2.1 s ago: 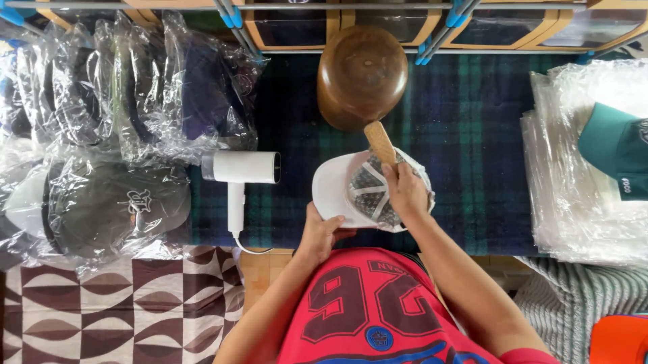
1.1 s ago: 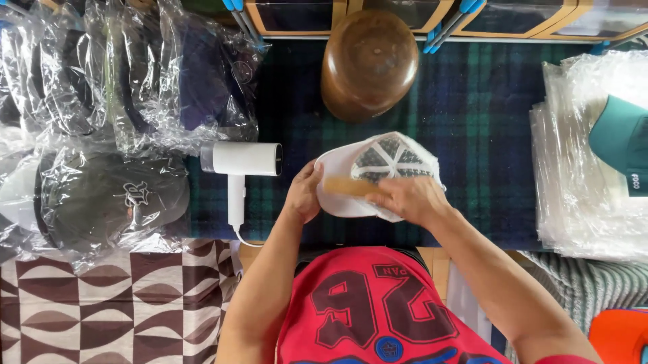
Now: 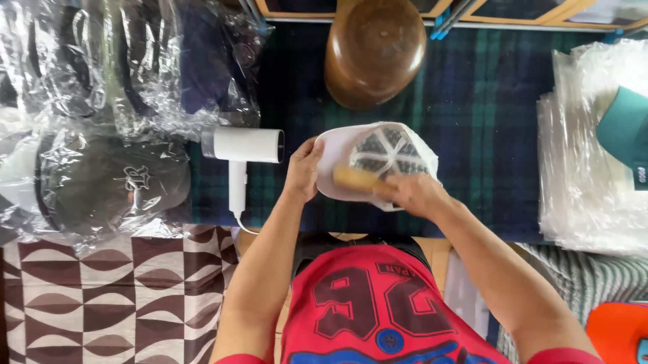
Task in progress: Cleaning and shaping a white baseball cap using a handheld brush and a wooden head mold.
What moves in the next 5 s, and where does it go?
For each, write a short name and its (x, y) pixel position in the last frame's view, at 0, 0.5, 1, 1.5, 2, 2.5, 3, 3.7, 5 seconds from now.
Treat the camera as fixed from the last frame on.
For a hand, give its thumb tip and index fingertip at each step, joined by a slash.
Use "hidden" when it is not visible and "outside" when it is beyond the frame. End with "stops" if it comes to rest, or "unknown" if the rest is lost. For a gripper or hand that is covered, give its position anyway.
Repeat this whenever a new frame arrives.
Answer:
white baseball cap: (377, 164) (382, 166) (385, 161) (374, 161) (367, 151) (370, 155) (374, 156) (373, 158) (368, 156)
wooden hand brush: (362, 181) (361, 211) (352, 186) (403, 181) (384, 170) (388, 162) (358, 169) (357, 170) (408, 163)
left hand: (322, 140)/(326, 139) (326, 146)/(329, 143) (324, 147)/(327, 143) (339, 193)/(334, 184) (340, 193)/(337, 186) (350, 200)/(341, 190) (348, 194)/(342, 183) (347, 194)/(341, 185) (339, 189)/(336, 181)
right hand: (387, 198)/(399, 196) (380, 219)/(398, 212) (367, 201)/(385, 201) (419, 206)/(422, 192) (393, 196)/(395, 190) (398, 192)/(394, 168) (374, 200)/(368, 177) (371, 193)/(366, 181) (419, 188)/(422, 186)

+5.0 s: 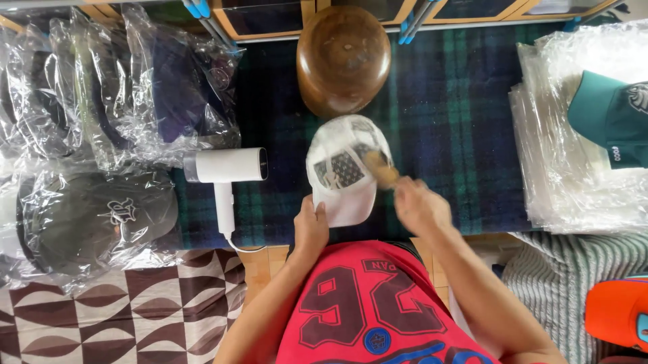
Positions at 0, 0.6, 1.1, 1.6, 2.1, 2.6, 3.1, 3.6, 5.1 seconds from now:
wooden hand brush: (384, 170) (336, 187) (370, 165) (351, 171) (353, 165) (364, 175) (384, 162) (349, 182) (380, 149)
left hand: (322, 204)/(318, 197) (318, 202)/(316, 198) (316, 201)/(312, 194) (322, 208)/(317, 202) (318, 207)/(312, 203) (316, 198)/(316, 188) (315, 154)/(296, 137) (322, 183)/(320, 178) (309, 183)/(297, 175)
right hand: (398, 193)/(400, 190) (355, 213)/(353, 201) (381, 192)/(383, 175) (366, 186)/(373, 188) (367, 185)/(370, 184) (379, 196)/(383, 188) (393, 183)/(400, 182) (363, 209)/(366, 204) (391, 169)/(399, 167)

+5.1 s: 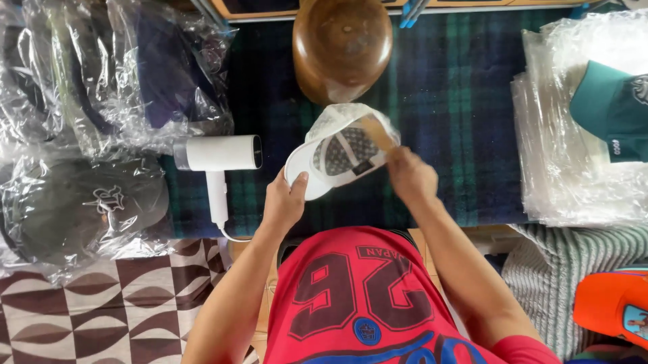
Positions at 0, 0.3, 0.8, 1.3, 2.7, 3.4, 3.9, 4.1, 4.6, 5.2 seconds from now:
white baseball cap: (340, 151) (337, 152) (339, 150) (341, 153) (338, 155) (354, 157) (354, 151) (357, 149) (375, 137) (372, 144)
wooden hand brush: (379, 136) (359, 152) (351, 155) (377, 151) (366, 152) (378, 170) (373, 142) (358, 180) (364, 167) (360, 178)
left hand: (305, 172)/(293, 163) (305, 174)/(292, 166) (308, 175)/(296, 168) (307, 177)/(296, 171) (305, 175)/(293, 165) (364, 127)/(351, 101) (352, 131)/(367, 105) (347, 130)/(362, 106) (366, 113)/(385, 87) (365, 118)/(380, 90)
right hand: (390, 157)/(398, 155) (375, 174)/(379, 162) (366, 176)/(358, 163) (388, 178)/(388, 163) (378, 180)/(376, 171) (395, 193)/(398, 176) (388, 164)/(388, 148) (377, 201)/(377, 186) (371, 182)/(376, 174) (374, 200)/(379, 189)

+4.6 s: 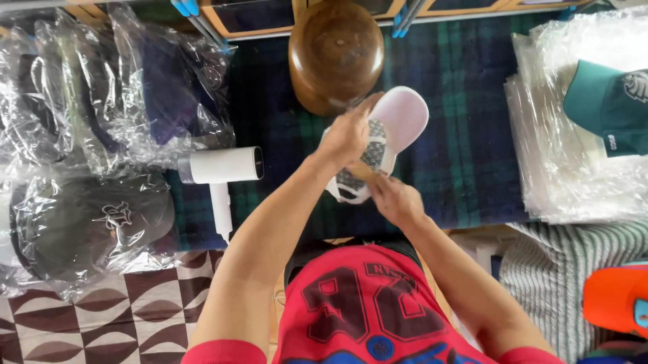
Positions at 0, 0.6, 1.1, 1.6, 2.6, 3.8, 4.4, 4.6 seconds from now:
wooden hand brush: (364, 174) (361, 184) (374, 181) (357, 181) (379, 166) (381, 142) (375, 171) (386, 151)
left hand: (365, 120)/(383, 94) (364, 126)/(379, 98) (361, 124)/(377, 94) (360, 128)/(370, 108) (368, 130)/(378, 115) (355, 124)/(366, 107) (359, 129)/(372, 109) (356, 127)/(368, 104)
right hand: (371, 189)/(376, 181) (374, 206)/(380, 195) (386, 205)/(392, 198) (373, 200)/(379, 194) (388, 187)/(391, 182) (395, 165)/(400, 156) (400, 185)/(402, 185) (402, 174)/(406, 166)

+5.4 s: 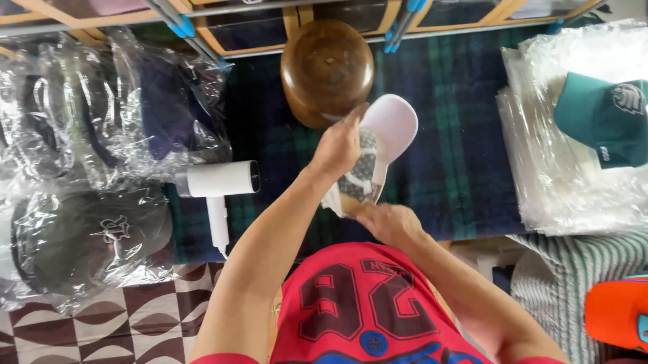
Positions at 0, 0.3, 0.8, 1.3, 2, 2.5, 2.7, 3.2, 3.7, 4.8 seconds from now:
white baseball cap: (369, 155) (366, 156) (358, 150) (341, 168) (350, 171) (346, 177) (346, 177) (347, 180) (346, 180) (348, 168)
wooden hand brush: (354, 207) (355, 211) (383, 195) (391, 159) (383, 154) (354, 174) (352, 184) (381, 159) (359, 181) (401, 147)
left hand: (356, 127)/(367, 104) (353, 129)/(362, 106) (321, 145)/(320, 126) (307, 204)/(290, 191) (313, 201)/(313, 189) (313, 201)/(313, 190) (314, 198)/(315, 188) (315, 199)/(317, 189) (317, 201)/(321, 192) (312, 208)/(309, 200)
right hand: (352, 219)/(367, 215) (370, 207)/(376, 215) (400, 215)/(407, 213) (399, 183)/(411, 171) (390, 179)/(397, 180) (371, 193)/(375, 193) (359, 199)/(362, 200) (387, 177)/(393, 169) (377, 196)/(374, 186) (401, 165)/(413, 155)

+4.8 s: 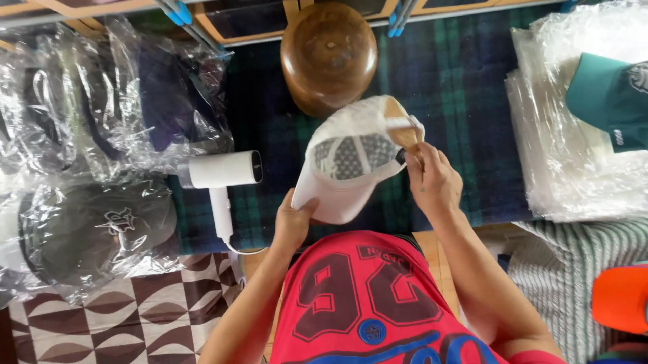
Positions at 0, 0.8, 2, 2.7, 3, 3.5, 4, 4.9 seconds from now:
white baseball cap: (350, 159) (352, 161) (362, 172) (365, 153) (355, 150) (362, 152) (360, 167) (347, 171)
wooden hand brush: (405, 136) (355, 165) (396, 162) (353, 187) (378, 170) (397, 171) (391, 153) (393, 174)
left hand: (314, 199)/(311, 191) (342, 202)/(335, 200) (328, 197)/(323, 192) (326, 167)/(340, 179) (334, 180)/(333, 181) (332, 185)/(324, 180) (322, 199)/(322, 175) (316, 176)/(310, 163)
right hand: (405, 155)/(417, 145) (372, 198)/(372, 192) (398, 176)/(394, 158) (368, 214)/(374, 208) (386, 198)/(395, 190) (405, 201)/(416, 194) (396, 169)/(403, 171) (405, 197)/(413, 198)

